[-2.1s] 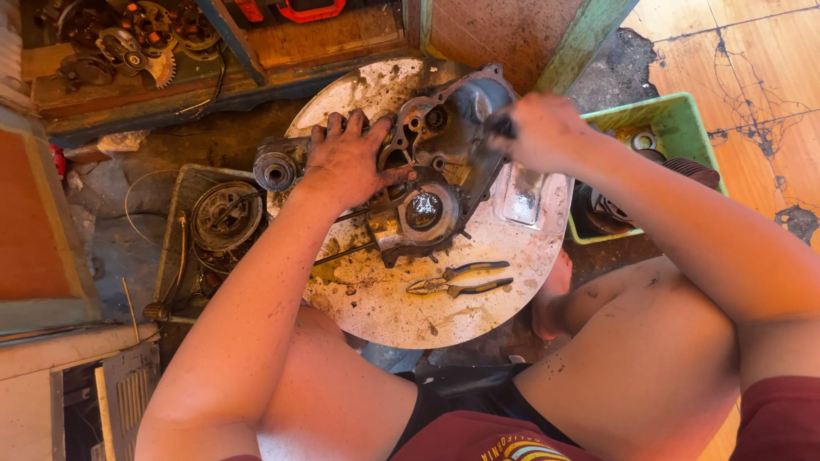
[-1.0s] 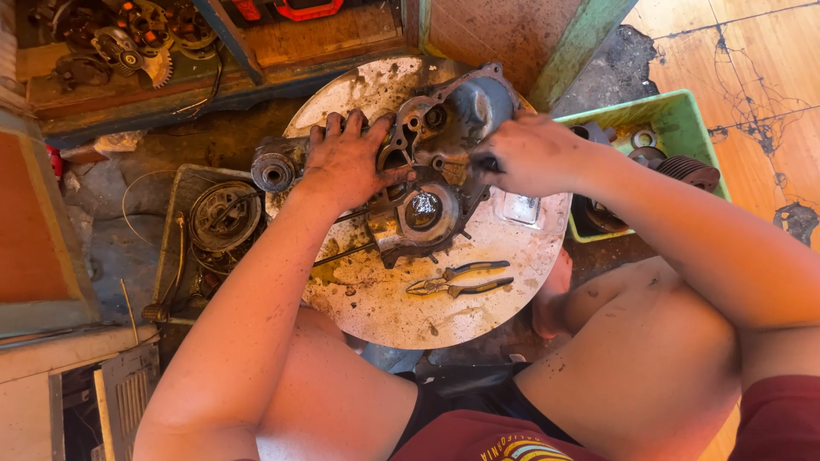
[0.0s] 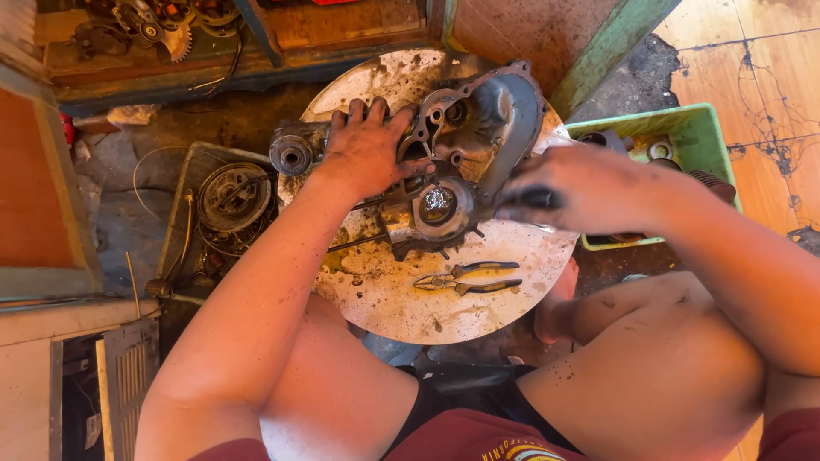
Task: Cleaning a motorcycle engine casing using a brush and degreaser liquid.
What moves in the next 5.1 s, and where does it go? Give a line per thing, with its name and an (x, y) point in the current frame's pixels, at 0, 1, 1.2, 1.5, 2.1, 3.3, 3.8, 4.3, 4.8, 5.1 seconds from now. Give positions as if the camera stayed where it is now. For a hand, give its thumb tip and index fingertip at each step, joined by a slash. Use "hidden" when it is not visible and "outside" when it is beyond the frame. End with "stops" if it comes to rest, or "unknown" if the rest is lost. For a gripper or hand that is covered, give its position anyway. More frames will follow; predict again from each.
small black-handled paintbrush: (519, 201) (456, 238) (473, 229) (461, 246) (450, 244) (425, 226) (417, 224) (416, 238) (421, 251) (435, 244)
right hand: (518, 215)/(502, 205) (465, 246)/(456, 238) (474, 240)/(472, 235) (464, 255)/(464, 252) (452, 250)/(445, 237) (431, 254)/(408, 232) (416, 240)/(403, 229) (420, 245)/(405, 224) (427, 252)/(412, 234) (446, 250)/(422, 227)

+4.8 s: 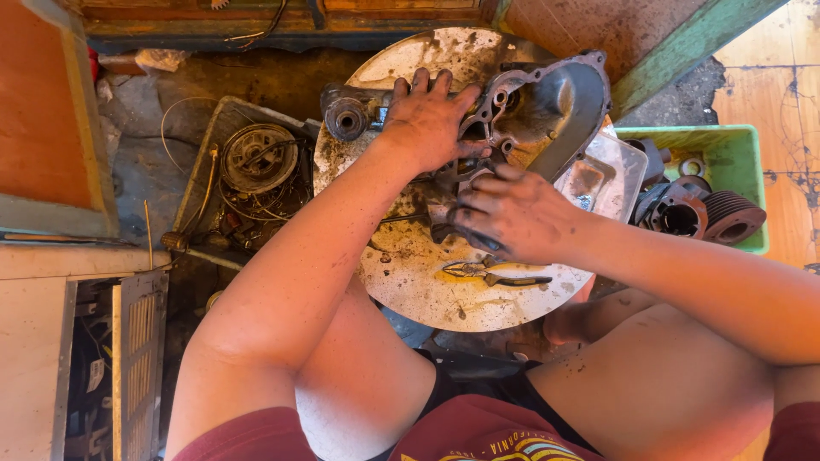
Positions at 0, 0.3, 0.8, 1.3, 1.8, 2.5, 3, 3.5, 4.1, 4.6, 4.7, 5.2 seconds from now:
small black-handled paintbrush: (469, 233) (481, 228) (488, 221) (490, 212) (488, 207) (519, 210) (498, 233) (515, 232) (503, 255) (537, 219) (584, 177) (615, 166)
right hand: (474, 236)/(462, 214) (491, 236)/(469, 209) (494, 229)/(485, 212) (493, 227)/(477, 205) (498, 222)/(481, 194) (525, 210)/(528, 200) (512, 232)/(505, 220) (532, 231)/(529, 215) (520, 261)/(496, 244) (538, 232)/(521, 223) (584, 192)/(568, 178) (619, 180)/(627, 183)

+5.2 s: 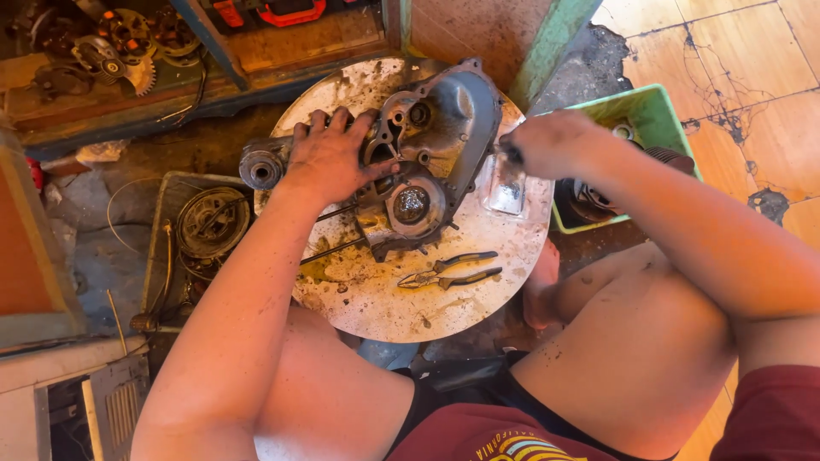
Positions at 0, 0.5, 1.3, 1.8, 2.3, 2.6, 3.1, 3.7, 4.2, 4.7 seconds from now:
grey metal engine casing: (407, 159) (404, 158) (396, 151) (402, 156) (395, 154) (395, 156) (404, 159) (397, 156) (388, 151) (388, 150)
small black-handled paintbrush: (509, 154) (503, 199) stops
left hand: (393, 165)/(372, 114) (396, 166)/(374, 106) (282, 206)/(259, 146) (286, 234)/(266, 211) (311, 217)/(305, 227) (332, 212)/(320, 216) (330, 227)/(346, 220) (331, 236)/(351, 224) (333, 234)/(350, 217) (351, 229)/(356, 214)
right hand: (514, 166)/(526, 166) (522, 179)/(510, 159) (472, 112)/(487, 64) (482, 138)/(491, 74) (482, 119)/(495, 105) (473, 107)/(486, 58) (470, 92)/(482, 51) (459, 65)/(466, 67) (446, 61)/(452, 18) (462, 100)/(465, 45)

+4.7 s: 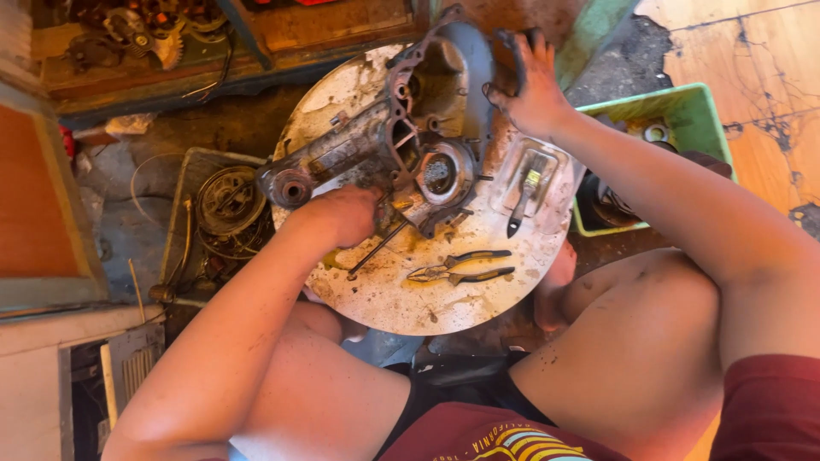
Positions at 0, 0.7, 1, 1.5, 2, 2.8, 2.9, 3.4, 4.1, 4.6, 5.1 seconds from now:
grey metal engine casing: (410, 138) (376, 126) (380, 127) (396, 130) (396, 130) (396, 130) (396, 130) (403, 157) (407, 169) (406, 151) (407, 149)
dirty plastic bottle with blue cap: hidden (710, 289) (697, 290) (753, 254) (600, 166) (389, 190) (434, 200) (452, 44) (401, 57) (405, 50) (381, 38)
left hand: (368, 216)/(374, 202) (482, 261)/(480, 238) (485, 266)/(483, 243) (479, 263)/(486, 226) (480, 256)/(459, 140) (340, 236)/(375, 185) (296, 182)/(331, 166) (273, 126)/(264, 92) (251, 121)/(254, 83) (247, 120)/(253, 82) (241, 130)/(246, 88)
right hand: (491, 91)/(499, 32) (744, 236)/(773, 230) (742, 296)/(767, 290) (787, 242)/(813, 230) (696, 143)/(692, 91) (402, 156)/(399, 158) (402, 151)/(413, 131) (464, 92)/(502, 98) (367, 117)/(385, 45) (396, 78)/(429, 1) (367, 63)/(377, 1)

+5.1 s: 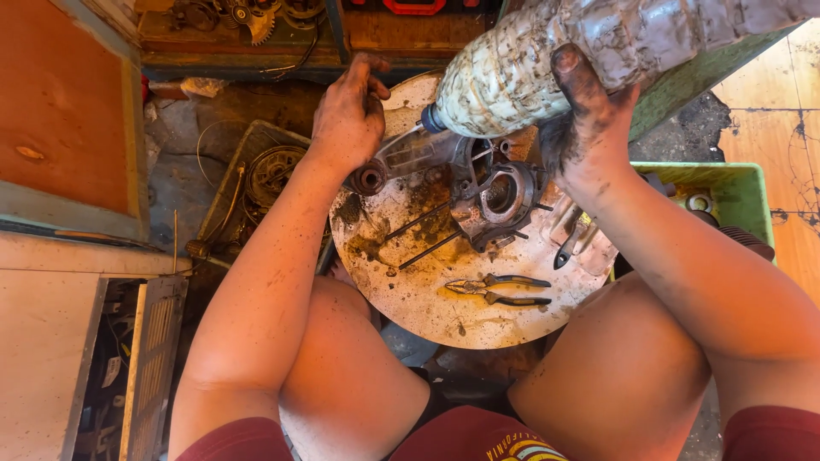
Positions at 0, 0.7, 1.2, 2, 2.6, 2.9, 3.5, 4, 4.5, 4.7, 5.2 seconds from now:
dirty plastic bottle with blue cap: (602, 51) (581, 65) (580, 60) (667, 48) (664, 57) (664, 61) (670, 56) (673, 61) (670, 66) (670, 63) (651, 76)
left hand: (365, 108)/(385, 71) (360, 113)/(380, 74) (357, 116)/(376, 79) (411, 134)/(413, 107) (409, 133)/(410, 123) stops
right hand: (568, 71)/(575, 18) (556, 83)/(550, 33) (578, 77)/(573, 32) (648, 49)/(700, 7) (622, 86)/(682, 11) (630, 85)/(684, 14) (624, 88)/(682, 20) (621, 89)/(671, 26) (604, 110)/(667, 36) (624, 96)/(677, 29) (575, 141)/(623, 58)

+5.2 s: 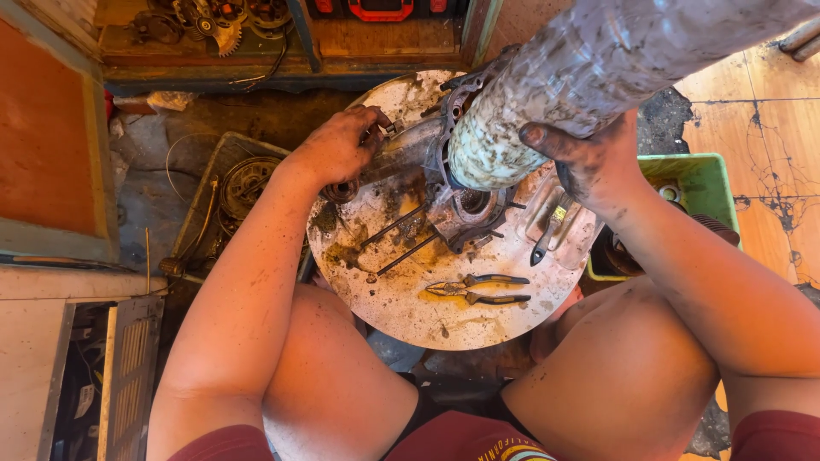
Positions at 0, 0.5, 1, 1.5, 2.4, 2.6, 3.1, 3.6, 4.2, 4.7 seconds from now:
dirty plastic bottle with blue cap: (596, 74) (650, 57) (662, 43) (668, 41) (658, 38) (638, 46) (623, 51) (550, 53) (649, 61) (513, 220)
left hand: (374, 139)/(380, 126) (375, 142)/(375, 119) (373, 142)/(376, 124) (374, 142)/(379, 130) (374, 143)/(377, 133) (373, 143)/(376, 130) (361, 143)/(373, 134) (340, 150)/(354, 140) (417, 134)/(425, 115) (525, 129)/(491, 101)
right hand: (532, 140)/(569, 59) (613, 68)/(654, 26) (651, 50)/(691, 13) (652, 47)/(703, 20) (584, 60)/(667, 27) (582, 74)/(646, 27) (555, 86)/(622, 32) (461, 104)/(525, 42) (668, 62)/(697, 27) (533, 213)/(503, 218)

